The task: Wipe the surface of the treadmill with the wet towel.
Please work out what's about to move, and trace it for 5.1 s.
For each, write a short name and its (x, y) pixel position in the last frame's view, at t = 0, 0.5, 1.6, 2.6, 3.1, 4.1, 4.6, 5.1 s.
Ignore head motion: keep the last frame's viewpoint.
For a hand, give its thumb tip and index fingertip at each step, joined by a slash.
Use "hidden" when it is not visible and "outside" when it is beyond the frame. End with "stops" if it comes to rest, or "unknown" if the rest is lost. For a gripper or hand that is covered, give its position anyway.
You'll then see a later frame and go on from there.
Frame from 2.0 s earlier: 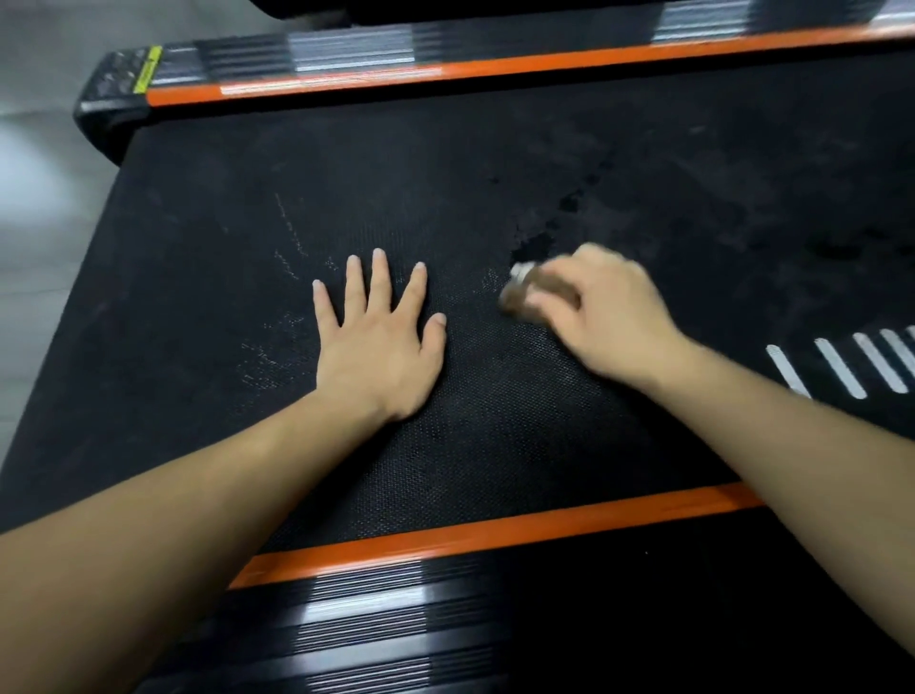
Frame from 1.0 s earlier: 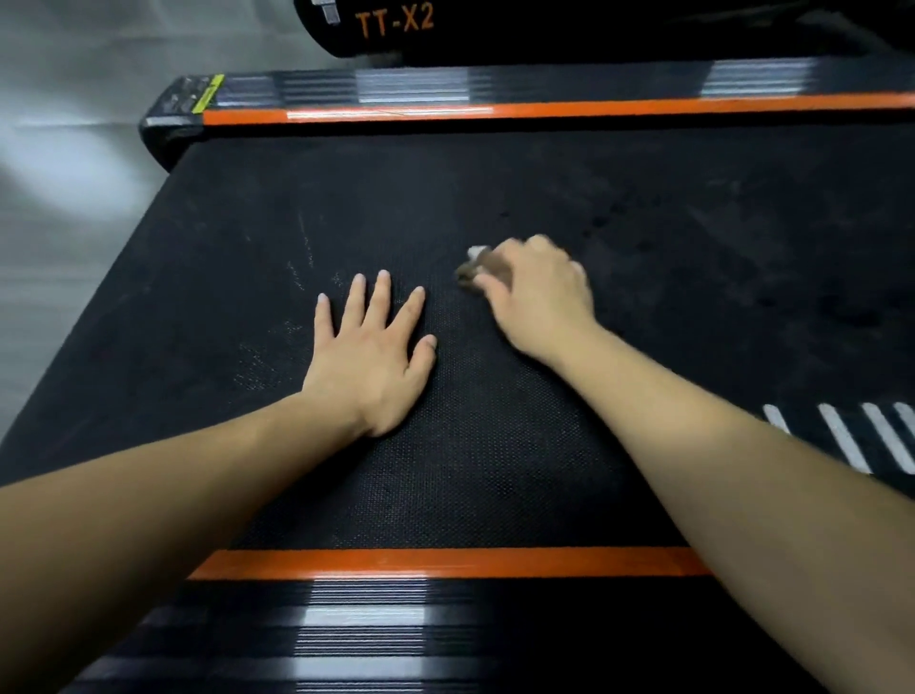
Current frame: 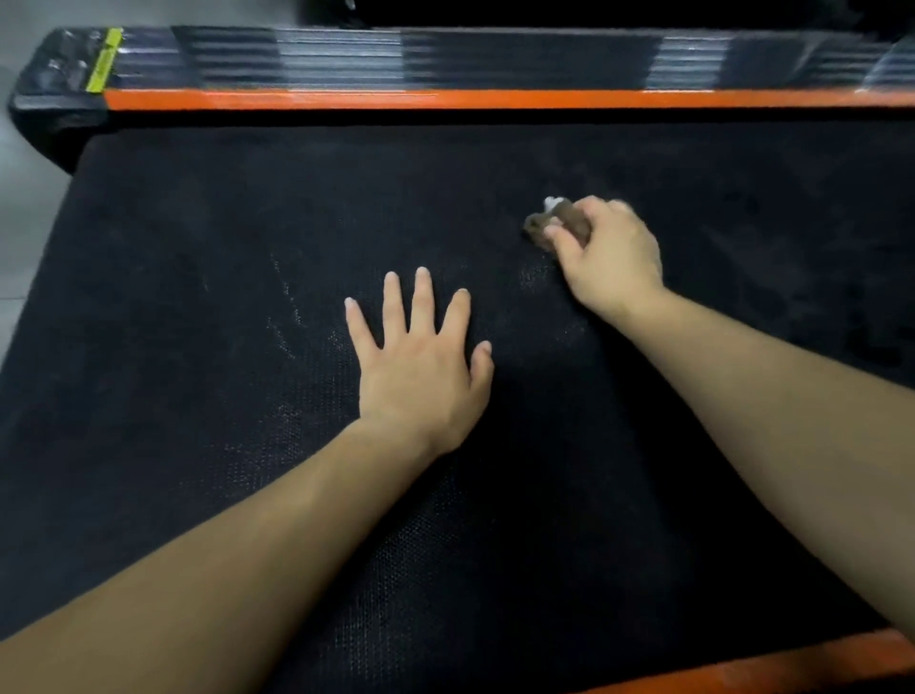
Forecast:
small brown towel with white tag: (558, 223) (517, 164) (566, 127) (591, 233) (610, 262) (654, 462) (714, 479) (757, 524)
left hand: (482, 341)/(458, 285) (520, 296)/(482, 242) (534, 289)/(486, 235) (524, 300)/(491, 255) (556, 373)/(515, 305) (570, 429)/(529, 350) (577, 432)/(530, 353) (611, 429)/(560, 353)
right hand: (551, 222)/(565, 219) (510, 171)/(522, 163) (557, 129)/(569, 127) (588, 236)/(591, 228) (605, 269)/(614, 259) (657, 489)/(649, 465) (694, 497)/(719, 490) (746, 557)/(768, 540)

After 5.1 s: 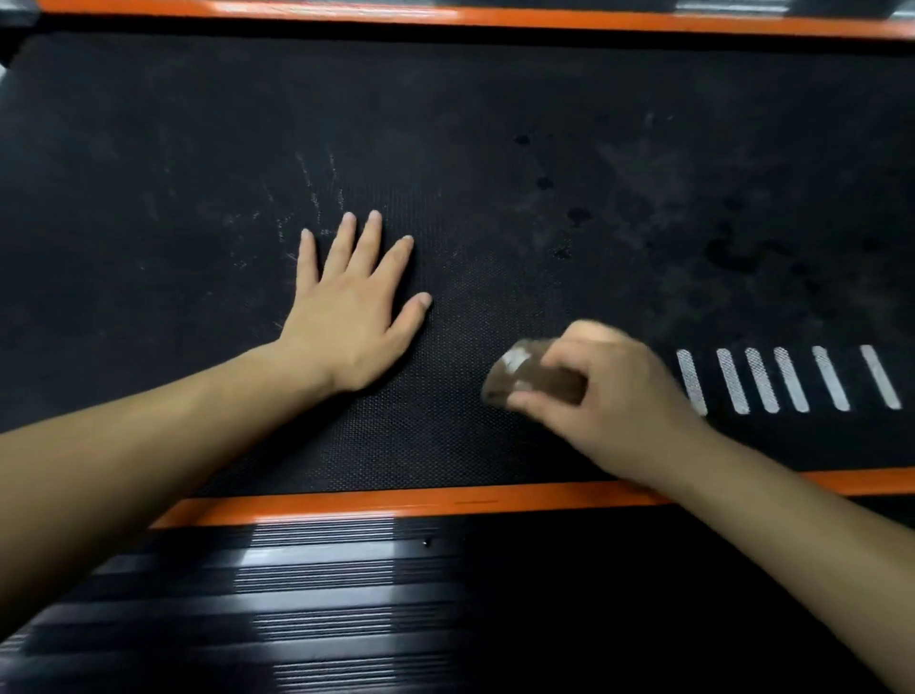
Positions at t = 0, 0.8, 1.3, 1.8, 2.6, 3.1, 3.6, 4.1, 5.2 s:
small brown towel with white tag: (532, 375) (592, 250) (533, 240) (515, 218) (527, 134) (551, 80) (513, 67) (501, 47) (568, 104)
left hand: (424, 293)/(403, 234) (457, 261)/(441, 206) (454, 260)/(443, 207) (451, 259)/(439, 206) (449, 181)/(430, 139) (453, 180)/(435, 135) (482, 151)/(452, 124) (504, 164)/(480, 117) (508, 168)/(484, 123)
right hand: (512, 400)/(546, 393) (571, 255)/(583, 251) (516, 246)/(528, 232) (500, 224)/(512, 214) (513, 138)/(530, 140) (533, 81)/(556, 88) (498, 69)/(517, 74) (483, 57)/(502, 55) (557, 110)/(568, 112)

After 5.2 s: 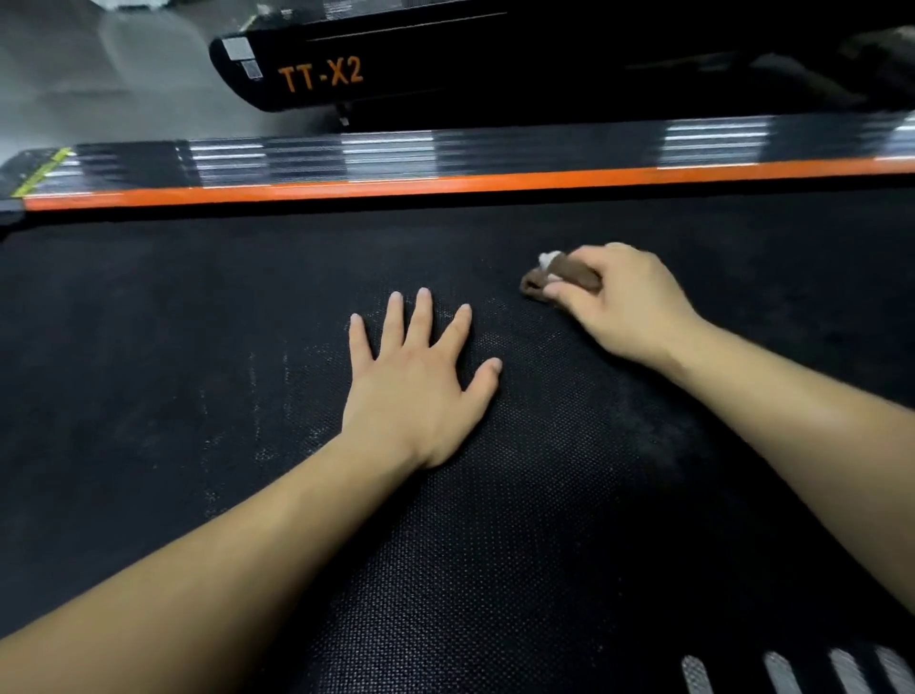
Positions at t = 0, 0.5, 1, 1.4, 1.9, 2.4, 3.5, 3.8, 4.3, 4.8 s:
small brown towel with white tag: (562, 273) (595, 282) (662, 297) (667, 350) (694, 387) (672, 543) outside outside (872, 434) (780, 423)
left hand: (493, 356)/(465, 299) (493, 358)/(464, 301) (494, 360)/(463, 303) (513, 403)/(478, 347) (525, 462)/(491, 380) (525, 464)/(487, 380) (597, 500)/(571, 421) (655, 463)/(621, 398) (645, 469)/(620, 396) (642, 468)/(620, 393)
right hand: (549, 282)/(563, 279) (579, 297)/(594, 285) (640, 300)/(659, 293) (645, 353)/(661, 349) (674, 390)/(701, 392) (651, 564)/(676, 546) outside outside (832, 446)/(862, 436) (753, 438)/(780, 419)

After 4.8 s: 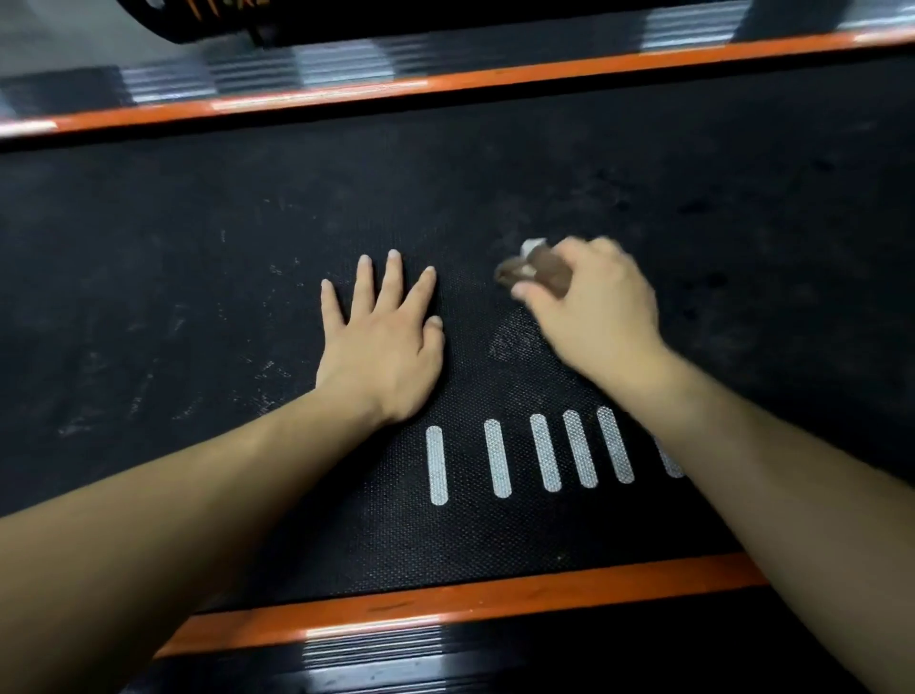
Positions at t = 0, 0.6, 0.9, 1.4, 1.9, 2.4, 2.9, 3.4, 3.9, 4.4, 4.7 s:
small brown towel with white tag: (538, 269) (509, 221) (495, 220) (522, 148) (516, 111) (469, 120) (554, 83) (545, 112) (525, 188) (568, 194) (562, 239)
left hand: (431, 311)/(426, 259) (451, 295)/(429, 251) (458, 276)/(430, 227) (477, 238)/(450, 199) (493, 226)/(461, 183) (507, 226)/(472, 184) stops
right hand: (513, 280)/(544, 268) (489, 231)/(516, 225) (474, 236)/(497, 232) (500, 158)/(526, 163) (500, 119)/(522, 121) (454, 133)/(473, 132) (538, 88)/(556, 89) (530, 122)/(553, 129) (512, 193)/(528, 193) (553, 202)/(571, 199) (546, 247)/(562, 240)

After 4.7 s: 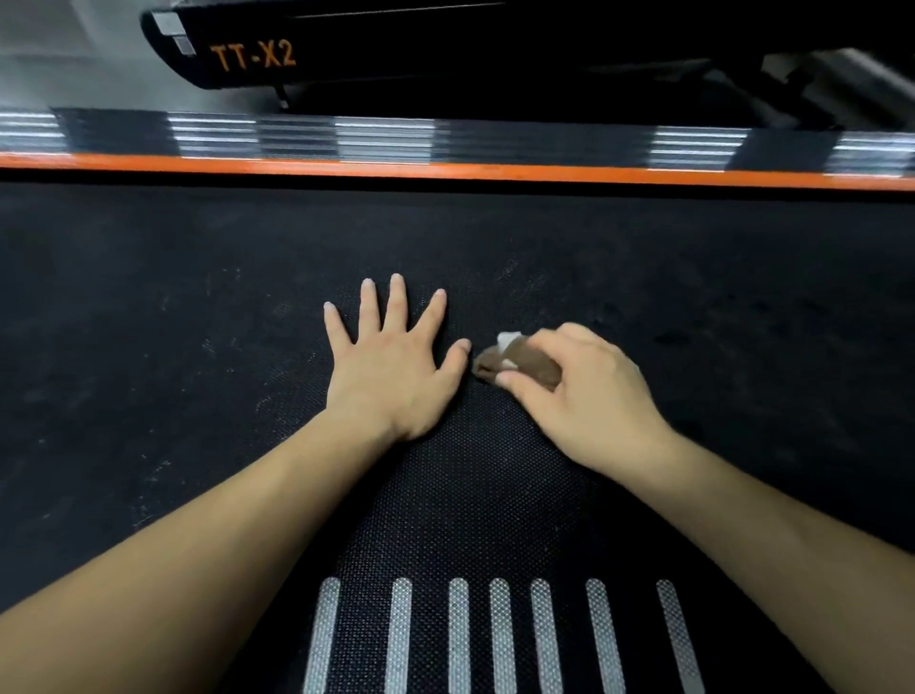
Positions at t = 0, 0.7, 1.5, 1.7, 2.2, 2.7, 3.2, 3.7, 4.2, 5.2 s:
small brown towel with white tag: (519, 361) (577, 399) (637, 603) (663, 637) (719, 404) (653, 348) (609, 313) (643, 241) (579, 224) (641, 184)
left hand: (462, 337)/(440, 284) (464, 345)/(440, 293) (492, 409)/(464, 340) (497, 404)/(468, 340) (551, 362)/(528, 316) (551, 364)/(531, 315) (552, 367)/(531, 315) (560, 332)/(530, 288) (563, 328)/(531, 283) (581, 326)/(541, 278)
right hand: (499, 369)/(522, 359) (554, 410)/(580, 405) (608, 629)/(645, 613) (644, 683)/(679, 652) (689, 413)/(721, 420) (632, 355)/(663, 359) (589, 321)/(616, 323) (620, 249)/(643, 253) (562, 231)/(581, 233) (620, 192)/(637, 187)

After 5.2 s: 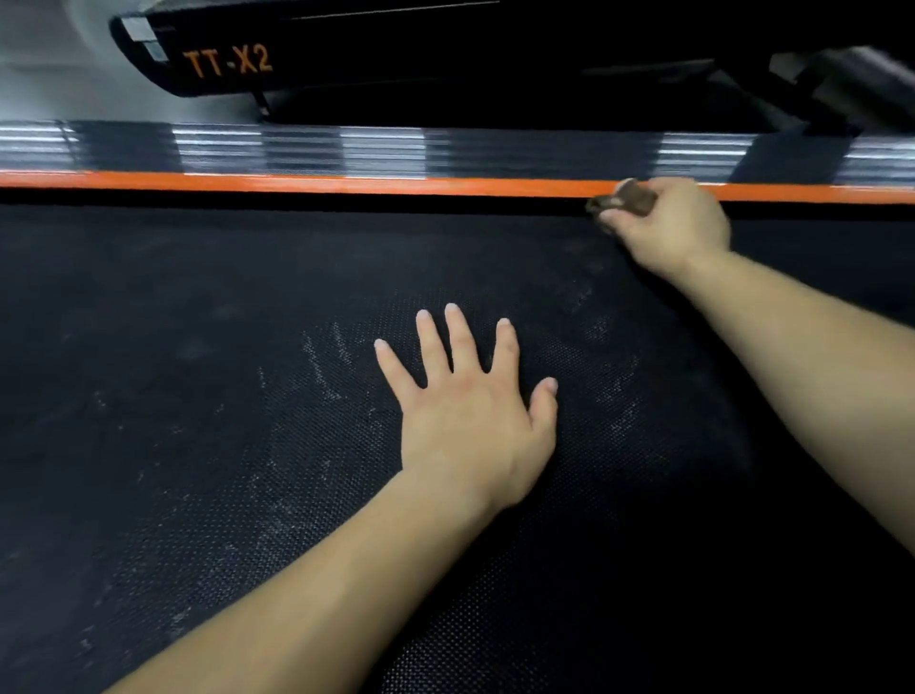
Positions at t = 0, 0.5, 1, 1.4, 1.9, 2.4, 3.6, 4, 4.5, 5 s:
small brown towel with white tag: (623, 200) (642, 225) (636, 298) (649, 347) (735, 366) (758, 485) outside outside (865, 653) (833, 465)
left hand: (543, 374)/(501, 313) (551, 379)/(516, 315) (553, 382)/(519, 319) (553, 382)/(520, 321) (552, 389)/(519, 325) (613, 506)/(574, 402) (616, 509)/(577, 417) (678, 491)/(627, 409) (675, 462)/(629, 389) (677, 465)/(629, 385)
right hand: (599, 210)/(620, 203) (619, 232)/(642, 235) (613, 310)/(644, 314) (625, 360)/(661, 366) (702, 373)/(734, 383) (720, 499)/(773, 512) outside outside (832, 693)/(842, 660) (803, 472)/(822, 460)

